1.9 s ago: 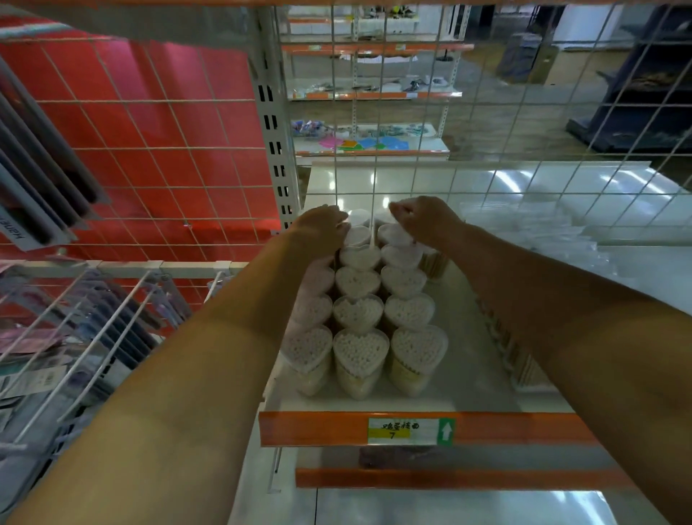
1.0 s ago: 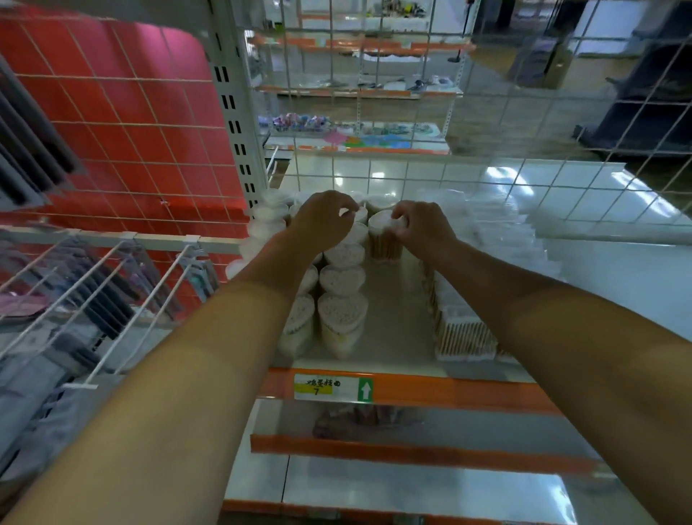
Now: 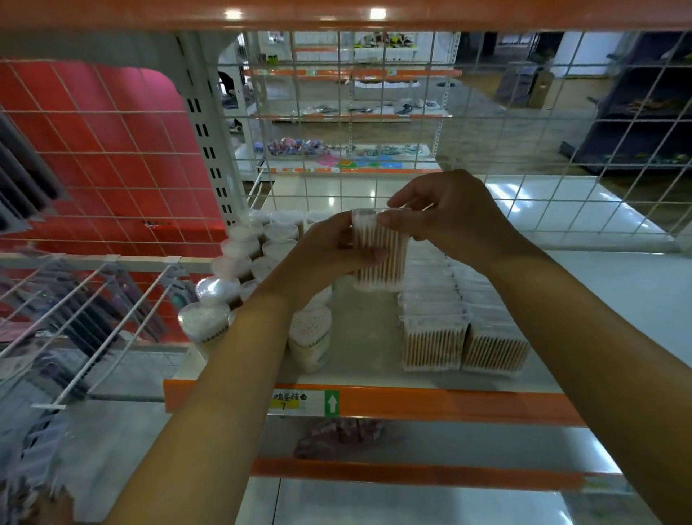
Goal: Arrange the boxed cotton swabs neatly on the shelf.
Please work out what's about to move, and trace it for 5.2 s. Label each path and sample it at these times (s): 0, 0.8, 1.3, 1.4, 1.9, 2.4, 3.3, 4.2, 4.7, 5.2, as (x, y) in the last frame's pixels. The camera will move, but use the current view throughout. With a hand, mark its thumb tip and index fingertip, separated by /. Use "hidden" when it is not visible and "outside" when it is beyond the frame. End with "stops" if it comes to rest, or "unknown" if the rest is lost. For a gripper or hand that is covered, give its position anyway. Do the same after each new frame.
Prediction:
heart-shaped cotton swab tub: (379, 250) (368, 224) (374, 232) (375, 231) (373, 244) (362, 248) (358, 237) (353, 239) (352, 240) (355, 245)
left hand: (381, 255)/(386, 221) (389, 230)/(359, 194) (363, 232)/(344, 192) (357, 233)/(344, 193) (382, 240)/(360, 207) (376, 260)/(359, 221) (336, 237)/(332, 213) (344, 250)/(333, 232) (342, 249)/(332, 235) (253, 242)/(251, 223)
right hand: (376, 215)/(386, 206) (371, 200)/(378, 209) (362, 208)/(372, 198) (364, 209)/(376, 196) (380, 226)/(377, 201) (349, 237)/(352, 183) (350, 237)/(352, 212) (360, 248)/(350, 224) (355, 243)/(351, 219) (338, 258)/(332, 247)

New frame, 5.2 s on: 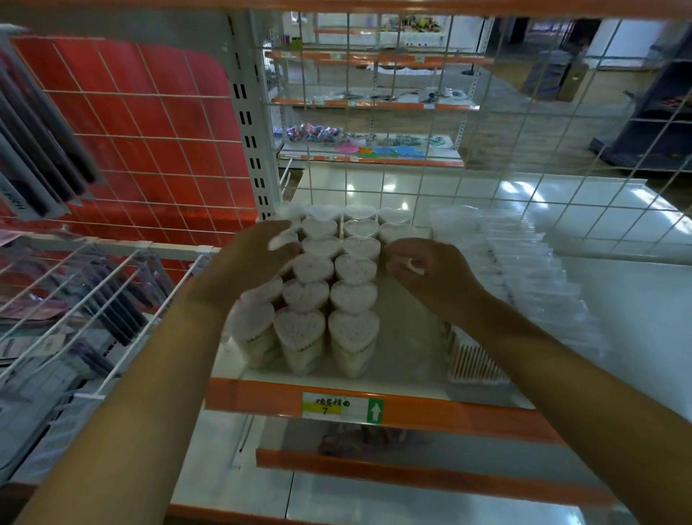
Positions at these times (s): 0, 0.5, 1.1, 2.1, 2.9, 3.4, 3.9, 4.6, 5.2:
flat cotton swab pack with green label: (474, 363) (474, 363) (474, 363) (474, 363) (474, 363) (474, 363) (474, 363) (489, 361) (509, 362)
left hand: (297, 238)/(293, 217) (254, 272)/(268, 265) (276, 264)/(280, 264) (274, 277)/(291, 253) (291, 371)/(306, 332) (427, 414)/(436, 355) (467, 355)/(442, 322) (472, 359)/(456, 348) (486, 355)/(465, 339)
right hand: (388, 260)/(381, 248) (347, 283)/(350, 279) (338, 264)/(353, 280) (303, 286)/(309, 259) (309, 365)/(326, 337) (476, 371)/(494, 329) (535, 379)/(534, 368) (506, 384)/(497, 373) (539, 378)/(524, 372)

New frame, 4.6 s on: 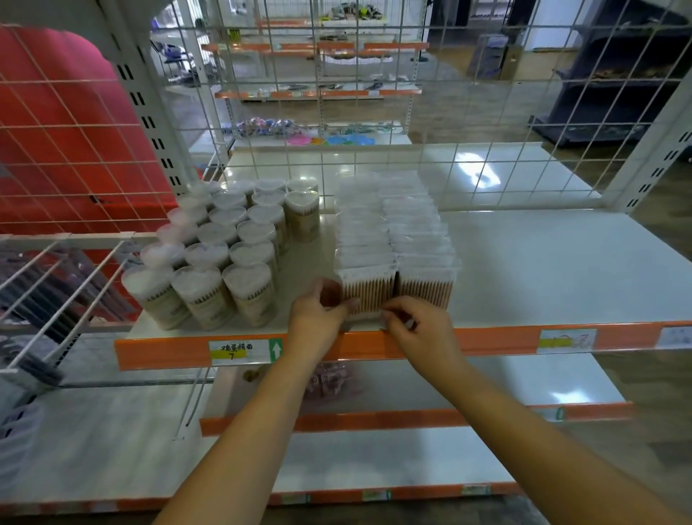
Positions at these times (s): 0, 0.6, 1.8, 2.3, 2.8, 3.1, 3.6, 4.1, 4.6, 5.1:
flat cotton swab pack with green label: (367, 292) (355, 279) (363, 263) (360, 289) (366, 291) (368, 293) (367, 293) (372, 292) (377, 291) (377, 291)
left hand: (357, 295)/(344, 287) (343, 279)/(330, 269) (338, 259)/(317, 231) (352, 283)/(349, 269) (354, 281)/(341, 274) (354, 280)/(343, 269) (354, 277)/(337, 260) (406, 269)/(404, 253) (419, 298)/(410, 269) (402, 297)/(396, 276)
right hand: (383, 311)/(378, 304) (383, 291)/(372, 287) (366, 263)/(371, 233) (391, 273)/(396, 235) (408, 285)/(407, 245) (409, 286)/(406, 245) (406, 285)/(400, 255) (447, 274)/(444, 261) (444, 279)/(454, 266) (443, 279)/(451, 281)

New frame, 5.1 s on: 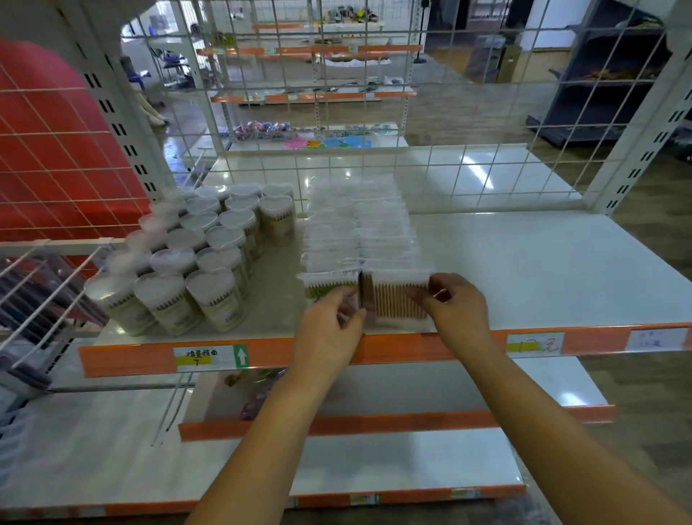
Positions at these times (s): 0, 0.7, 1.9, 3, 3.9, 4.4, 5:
flat cotton swab pack with green label: (398, 297) (384, 268) (380, 247) (394, 298) stops
left hand: (364, 302)/(359, 281) (345, 244)/(347, 222) (380, 226)/(383, 225) (318, 288)/(313, 287) (314, 286)/(310, 290) (318, 284)/(311, 289) (321, 287)/(303, 271)
right hand: (407, 284)/(416, 285) (401, 240)/(400, 239) (378, 252)/(384, 261) (413, 296)/(408, 291) (414, 295)/(408, 285) (409, 295)/(406, 287) (402, 292)/(414, 262)

